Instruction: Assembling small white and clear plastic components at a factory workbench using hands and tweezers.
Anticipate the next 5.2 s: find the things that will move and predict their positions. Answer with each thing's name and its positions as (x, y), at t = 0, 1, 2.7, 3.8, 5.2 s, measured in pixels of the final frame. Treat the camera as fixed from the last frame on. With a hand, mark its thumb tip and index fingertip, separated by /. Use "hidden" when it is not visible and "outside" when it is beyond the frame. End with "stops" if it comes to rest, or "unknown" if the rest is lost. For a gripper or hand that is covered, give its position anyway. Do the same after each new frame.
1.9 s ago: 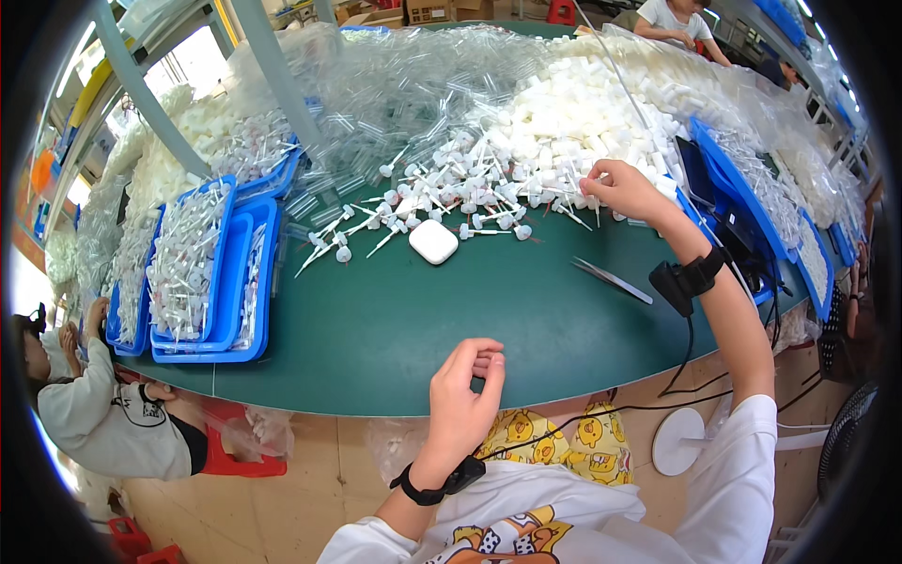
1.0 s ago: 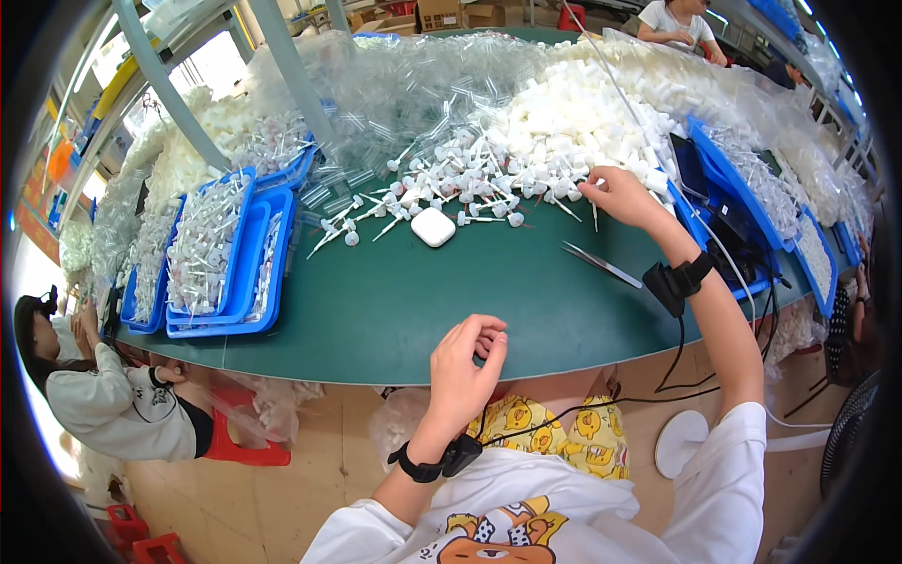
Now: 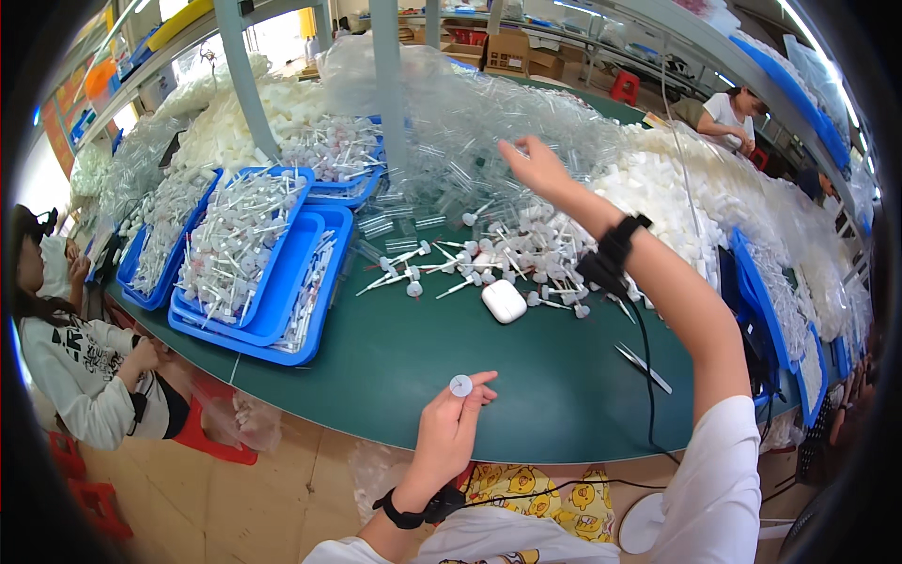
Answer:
white stem with gray round cap and red wire: (461, 385) (496, 382) (343, 426) (540, 503) hidden
clear plastic tube: hidden hidden (696, 426) hidden (526, 403)
left hand: (476, 387)/(490, 378) (493, 388)/(495, 375) (352, 437)/(402, 428) (556, 521)/(553, 545) (546, 451)/(550, 425)
right hand: (495, 147)/(515, 144) (419, 219)/(438, 187) (673, 447)/(679, 384) (590, 522)/(594, 494) (669, 316)/(664, 308)

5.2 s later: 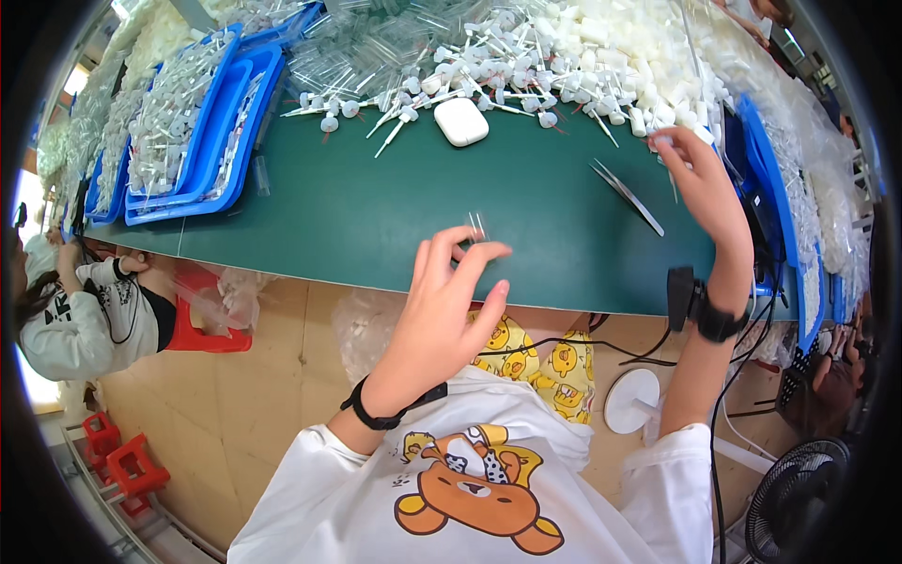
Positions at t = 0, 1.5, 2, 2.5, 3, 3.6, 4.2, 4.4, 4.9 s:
white stem with gray round cap and red wire: hidden (584, 260) (583, 265) (538, 282) (586, 270) (567, 251) (573, 299) (589, 318) (588, 338)
white foam cylinder: (661, 141) (288, 261) (252, 238) (242, 245) (419, 266) (481, 286) (504, 296) (509, 312) (519, 309)
clear plastic tube: (476, 228) (462, 209) (495, 221) (495, 221) (495, 221) (578, 224) (502, 125) stops
left hand: (499, 291)/(504, 256) (511, 244)/(503, 200) (304, 229)/(283, 199) (241, 244)/(234, 222) (416, 277)/(409, 239) (479, 285)/(482, 253) (512, 315)/(499, 264) (525, 344)/(507, 288) (515, 327)/(521, 300)
right hand: (661, 143)/(657, 137) (582, 264)/(577, 245) (580, 271)/(574, 251) (532, 289)/(530, 266) (586, 271)/(577, 251) (564, 254)/(563, 231) (579, 311)/(569, 264) (595, 328)/(580, 282) (599, 352)/(573, 301)

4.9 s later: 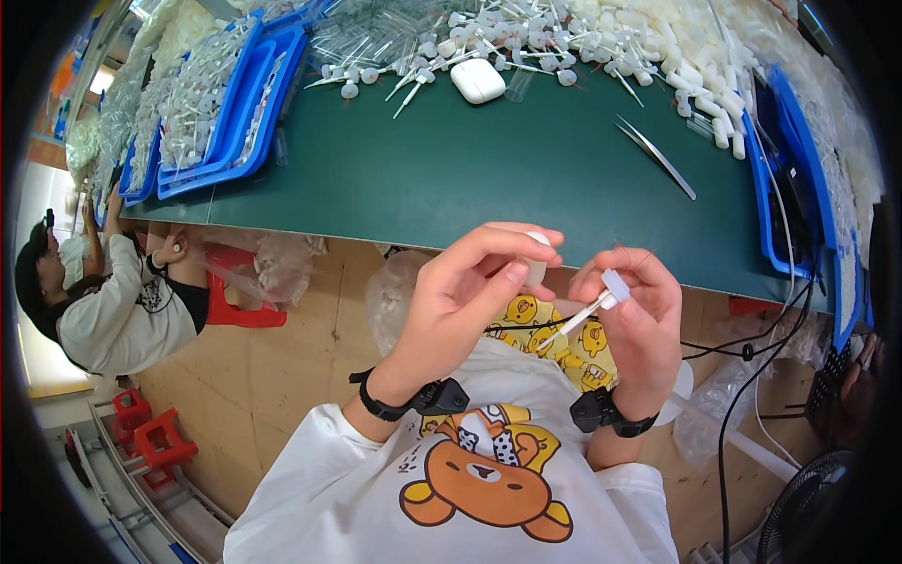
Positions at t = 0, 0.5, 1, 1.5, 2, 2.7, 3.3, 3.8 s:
white stem with gray round cap and red wire: (609, 293) (597, 302) (563, 307) (562, 325) (584, 321) (648, 254) (662, 216) (662, 139)
white foam cylinder: (534, 258) (542, 283) (540, 297) (548, 301) (568, 302) (621, 267) (632, 228) (663, 143)
left hand: (529, 276)/(535, 247) (534, 286)/(540, 239) (532, 301)/(547, 273) (538, 306)/(554, 283) (561, 308)/(568, 281) (633, 271)/(622, 243) (634, 234)/(638, 210) unknown
right hand: (621, 308)/(593, 253) (586, 321)/(589, 266) (559, 327)/(560, 280) (556, 342)/(565, 305) (579, 340)/(592, 302) (642, 277)/(645, 239) (622, 252)/(623, 200) (647, 151)/(638, 134)

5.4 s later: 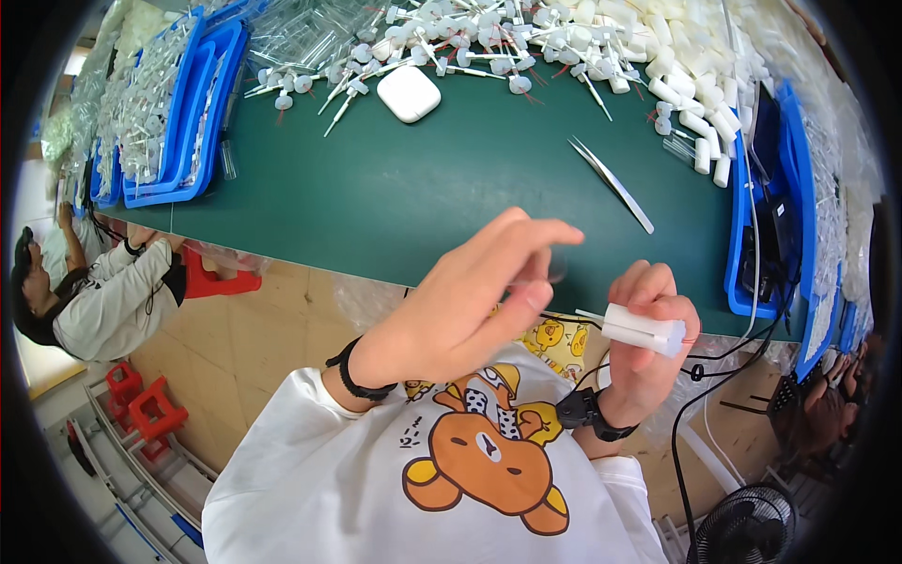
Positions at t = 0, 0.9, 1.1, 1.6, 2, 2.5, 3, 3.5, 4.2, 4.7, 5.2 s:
white stem with gray round cap and red wire: (667, 337) (636, 322) (624, 319) (629, 341) (632, 340) (606, 316) (612, 313) (609, 300) (603, 286) (590, 278) (585, 309)
white foam cylinder: (634, 329) (603, 313) (598, 315) (611, 333) (617, 334) (588, 318) (602, 323) (596, 316) (581, 308) (589, 282) (582, 315)
clear plastic tube: (554, 268) (573, 309) (582, 315) (604, 332) (611, 332) (581, 318) (595, 326) (588, 319) (567, 309) (565, 283) (560, 310)
left hand: (535, 280)/(565, 224) (567, 332)/(592, 282) (568, 336)/(594, 290) (594, 349)/(613, 311) (601, 349)/(619, 314) (590, 330)/(581, 317) (597, 308)/(603, 335) (591, 311)/(601, 318) (589, 277)/(604, 303) (595, 301)/(609, 283) (590, 318)/(608, 320)
right hand: (622, 390)/(634, 311) (569, 334)/(598, 302) (569, 337)/(591, 305) (614, 378)/(624, 318) (617, 375)/(623, 318) (582, 343)/(588, 296) (648, 308)/(559, 319) (613, 306)/(549, 291) (624, 293)/(549, 270) (665, 258)/(661, 240) (735, 157)/(756, 152)

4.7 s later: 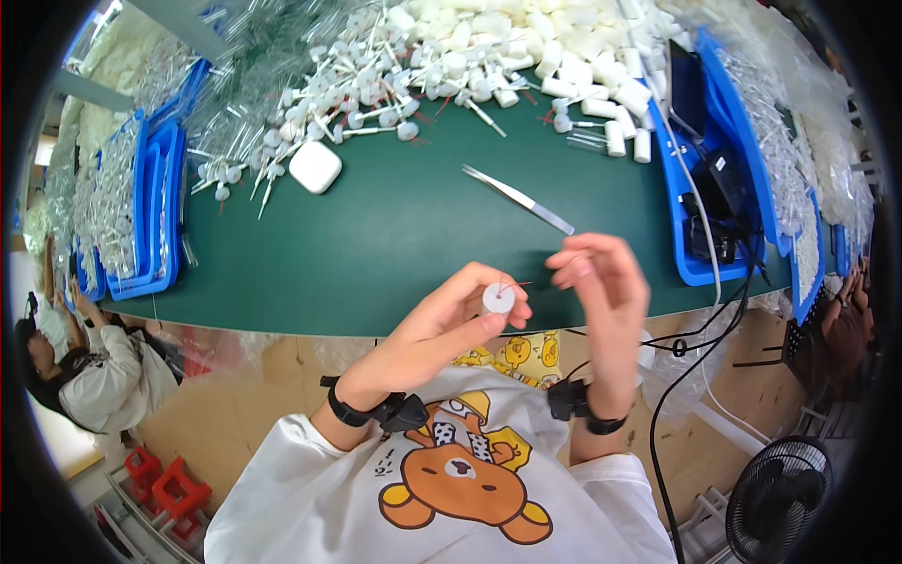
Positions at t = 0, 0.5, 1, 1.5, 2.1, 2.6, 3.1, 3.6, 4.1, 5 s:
white stem with gray round cap and red wire: (498, 298) (500, 327) (496, 320) (465, 329) (474, 352) (471, 363) (473, 351) (477, 296) (480, 289) (504, 312)
white foam cylinder: (498, 302) (498, 333) (492, 341) (467, 347) (471, 367) (473, 350) (475, 333) (477, 317) (478, 314) (495, 324)
clear plastic tube: (498, 303) (498, 335) (492, 343) (467, 348) (471, 368) (473, 352) (475, 336) (477, 320) (478, 319) (494, 326)
left hand: (505, 319)/(520, 297) (504, 336)/(531, 332) (500, 324)/(518, 321) (444, 328)/(488, 338) (463, 362)/(476, 366) (492, 391)/(479, 362) (509, 364)/(484, 351) (452, 295)/(497, 312) (451, 264)/(509, 301) (489, 314)/(511, 319)
right hand: (581, 257)/(576, 240) (660, 128)/(684, 114) (649, 138)/(678, 112) (458, 370)/(450, 280) (468, 368)/(430, 316) (455, 373)/(418, 312) (456, 369)/(431, 314) (526, 279)/(449, 277) (526, 278)/(456, 278) (516, 299)/(436, 310)

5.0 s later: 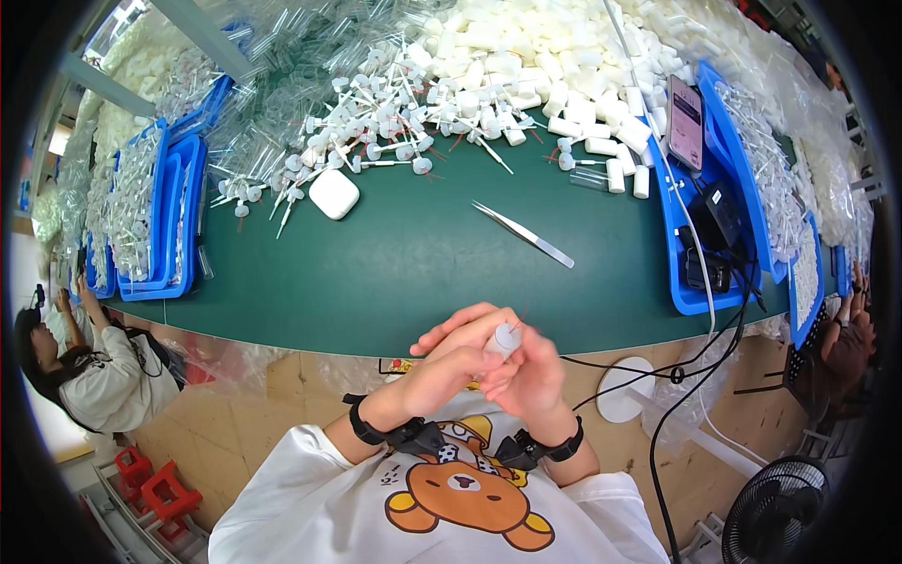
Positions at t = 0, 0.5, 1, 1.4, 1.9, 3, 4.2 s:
white stem with gray round cap and red wire: (506, 337) (498, 333) (500, 331) (500, 306) (494, 302) (456, 280) (465, 287)
white foam cylinder: (498, 348) (495, 341) (493, 333) (491, 326) (487, 321) (450, 299) (457, 304)
clear plastic tube: (496, 350) (494, 343) (492, 335) (490, 329) (486, 324) (449, 302) (456, 307)
left hand: (493, 338)/(512, 344) (499, 328)/(504, 345) (515, 336)/(498, 358) (493, 286)/(509, 331) (486, 282)/(499, 321) (450, 262)/(471, 284) (460, 269)/(481, 286)
right hand: (517, 326)/(443, 333) (499, 332)/(448, 324) (513, 330)/(460, 312) (535, 309)/(494, 316) (525, 308)/(491, 319) (708, 133)/(697, 116) (710, 148)/(695, 118)

